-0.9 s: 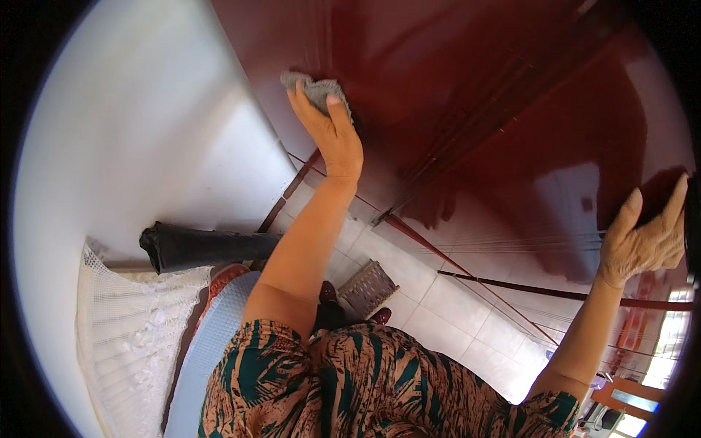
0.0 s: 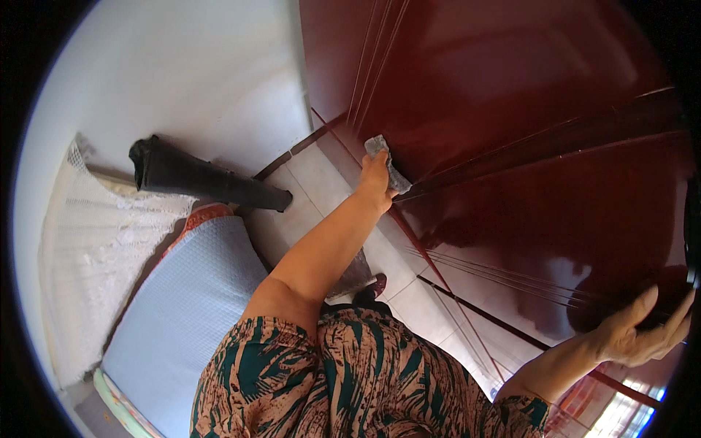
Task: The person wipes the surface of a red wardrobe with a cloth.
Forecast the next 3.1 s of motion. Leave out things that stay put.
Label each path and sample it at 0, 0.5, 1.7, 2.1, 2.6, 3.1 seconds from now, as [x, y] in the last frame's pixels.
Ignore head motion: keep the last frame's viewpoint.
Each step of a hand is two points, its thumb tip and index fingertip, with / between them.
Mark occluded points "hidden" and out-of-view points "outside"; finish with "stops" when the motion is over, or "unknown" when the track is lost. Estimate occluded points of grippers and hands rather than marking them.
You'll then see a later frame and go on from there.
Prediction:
gray cleaning cloth: [388, 166] [374, 236] [324, 267] [318, 249] [299, 226] [301, 196]
small wooden folding stool with woven seat: [354, 276] [354, 276] [344, 260] [342, 267] [352, 294] [329, 256]
left hand: [383, 148]/[384, 151] [362, 222]/[372, 218] [324, 271]/[317, 268] [320, 254]/[314, 251] [299, 231]/[292, 230] [298, 194]/[295, 191]

